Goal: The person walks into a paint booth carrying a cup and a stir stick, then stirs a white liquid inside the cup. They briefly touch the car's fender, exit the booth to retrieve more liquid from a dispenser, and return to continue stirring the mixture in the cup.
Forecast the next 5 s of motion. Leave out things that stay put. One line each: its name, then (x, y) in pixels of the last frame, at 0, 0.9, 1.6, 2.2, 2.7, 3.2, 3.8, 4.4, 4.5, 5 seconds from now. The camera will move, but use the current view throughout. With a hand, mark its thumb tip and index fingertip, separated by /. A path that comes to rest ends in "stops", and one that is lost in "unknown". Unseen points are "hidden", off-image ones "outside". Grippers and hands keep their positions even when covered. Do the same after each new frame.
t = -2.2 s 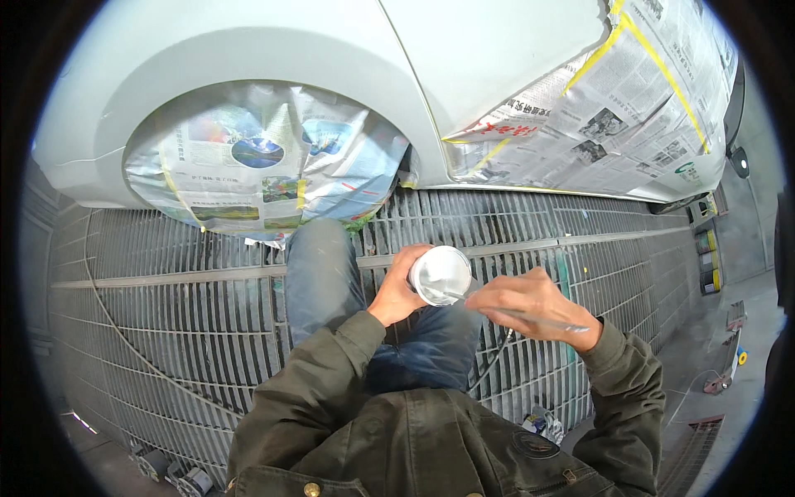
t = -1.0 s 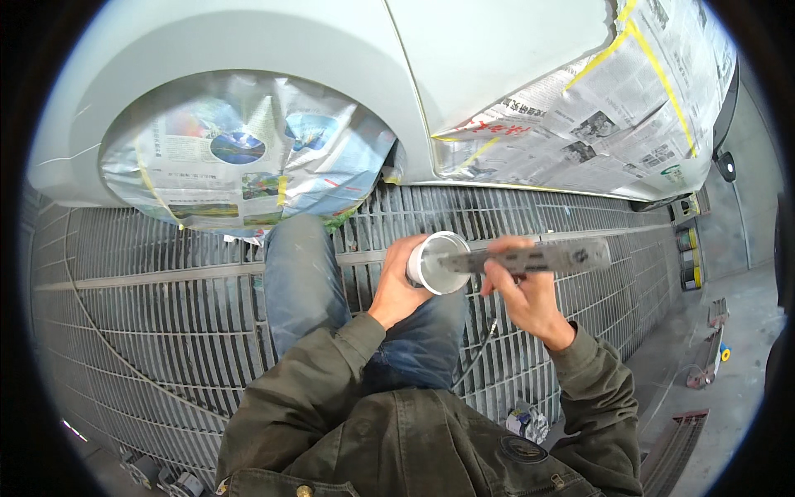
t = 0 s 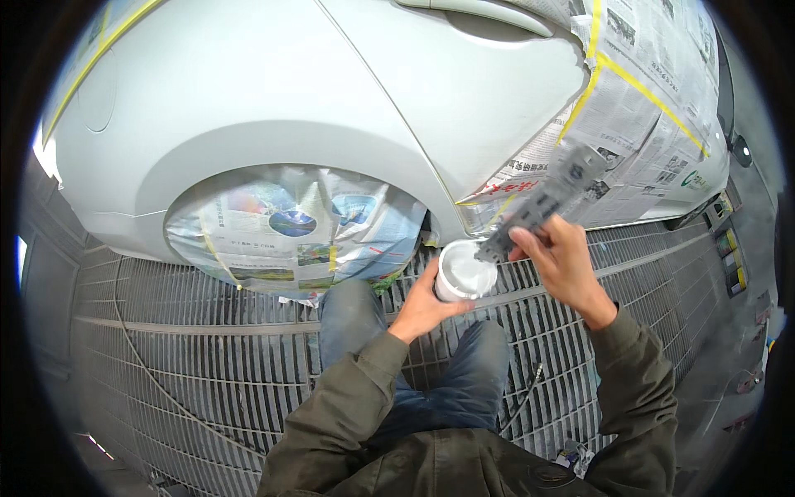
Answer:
white plastic cup: (465, 272) (418, 197) (425, 192) (426, 168) (419, 175) (414, 177) (424, 158) (424, 163) (423, 165) (419, 176)
metal stir stick: (537, 207) (461, 106) (462, 117) (464, 90) (456, 75) (466, 38) (468, 50) (479, 52) stops
left hand: (475, 305)/(457, 257) (443, 232)/(412, 190) (452, 228)/(419, 186) (454, 206)/(412, 159) (451, 212)/(416, 168) (445, 208)/(408, 169) (450, 191)/(406, 152) (455, 197)/(406, 155) (454, 201)/(407, 159) (452, 208)/(408, 169)
right hand: (515, 235)/(514, 226) (505, 43)/(496, 57) (490, 66)/(487, 80) (480, 53)/(483, 75) outside/(486, 16) (482, 7)/(487, 26) (472, 45)/(477, 63) (504, 19)/(496, 35) (509, 17)/(502, 34) (508, 11)/(500, 30)

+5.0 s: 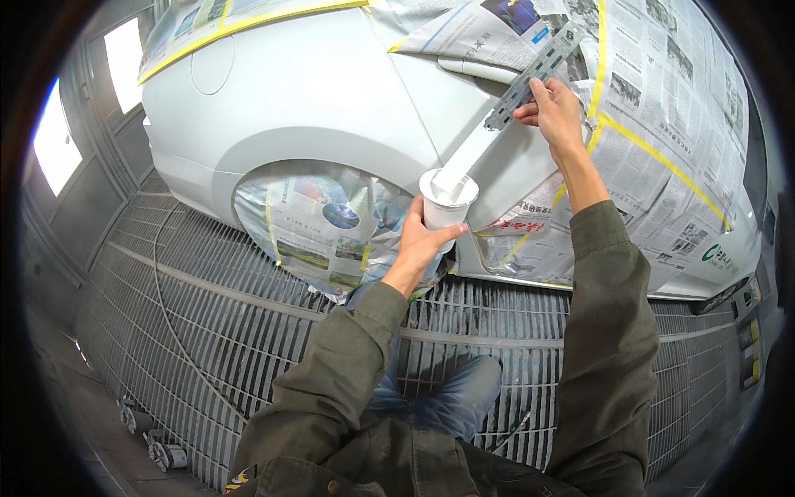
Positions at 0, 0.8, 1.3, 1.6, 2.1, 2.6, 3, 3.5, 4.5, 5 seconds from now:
white plastic cup: (447, 200) (463, 230) (465, 325) (469, 358) (485, 383) (497, 386) (516, 396) (516, 390) (494, 386) (479, 380)
metal stir stick: (506, 109) (501, 161) (519, 316) (532, 321) (534, 324) (555, 342) (575, 356) (574, 346) (541, 329) (526, 328)
paint can with mixing lid: (512, 473) (512, 473) (512, 473) (512, 473) (512, 473) (512, 473) hidden hidden outside outside
left hand: (466, 230)/(441, 194) (475, 264)/(456, 221) (466, 352)/(466, 307) (470, 384)/(481, 352) (474, 407)/(498, 386) (485, 406)/(503, 376) (500, 417)/(523, 377) (502, 413)/(523, 373) (489, 416)/(505, 382) (478, 405)/(492, 377)
right hand: (532, 77)/(527, 92) (495, 180)/(501, 185) (498, 328)/(495, 311) (516, 341)/(527, 339) (525, 470)/(521, 467) (552, 455)/(550, 451) (578, 401)/(585, 385) (551, 467)/(546, 470) outside (495, 496)/outside

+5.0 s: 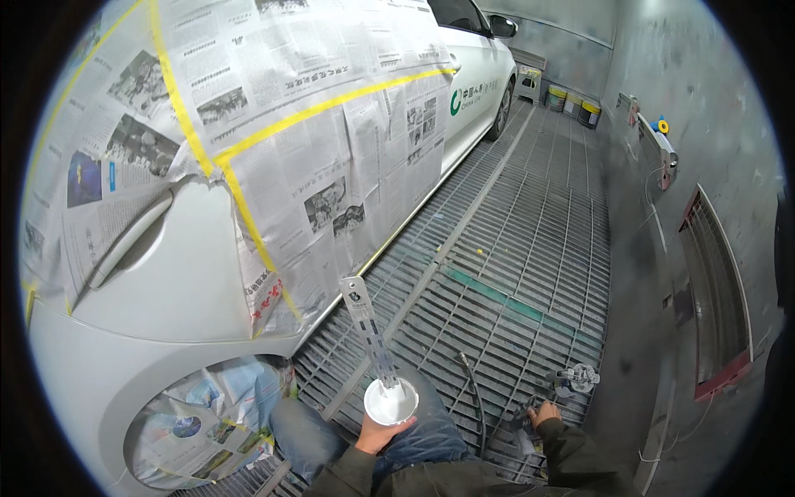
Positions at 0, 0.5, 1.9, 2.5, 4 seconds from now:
white plastic cup: (390, 401) (384, 404) (408, 397) (419, 392) (397, 397)
metal stir stick: (370, 333) (354, 329) (404, 312) (421, 311) (382, 316)
paint can with mixing lid: (527, 435) (532, 438) (523, 467) (522, 427) (476, 319)
left hand: (413, 416)/(396, 387) (408, 425)/(391, 387) (423, 422)/(405, 386) (430, 420)/(406, 375) (412, 420)/(388, 382)
right hand: (527, 410)/(541, 412) (538, 408)/(554, 405) (523, 451)/(540, 448) (530, 407)/(552, 410) (535, 269)/(568, 266)

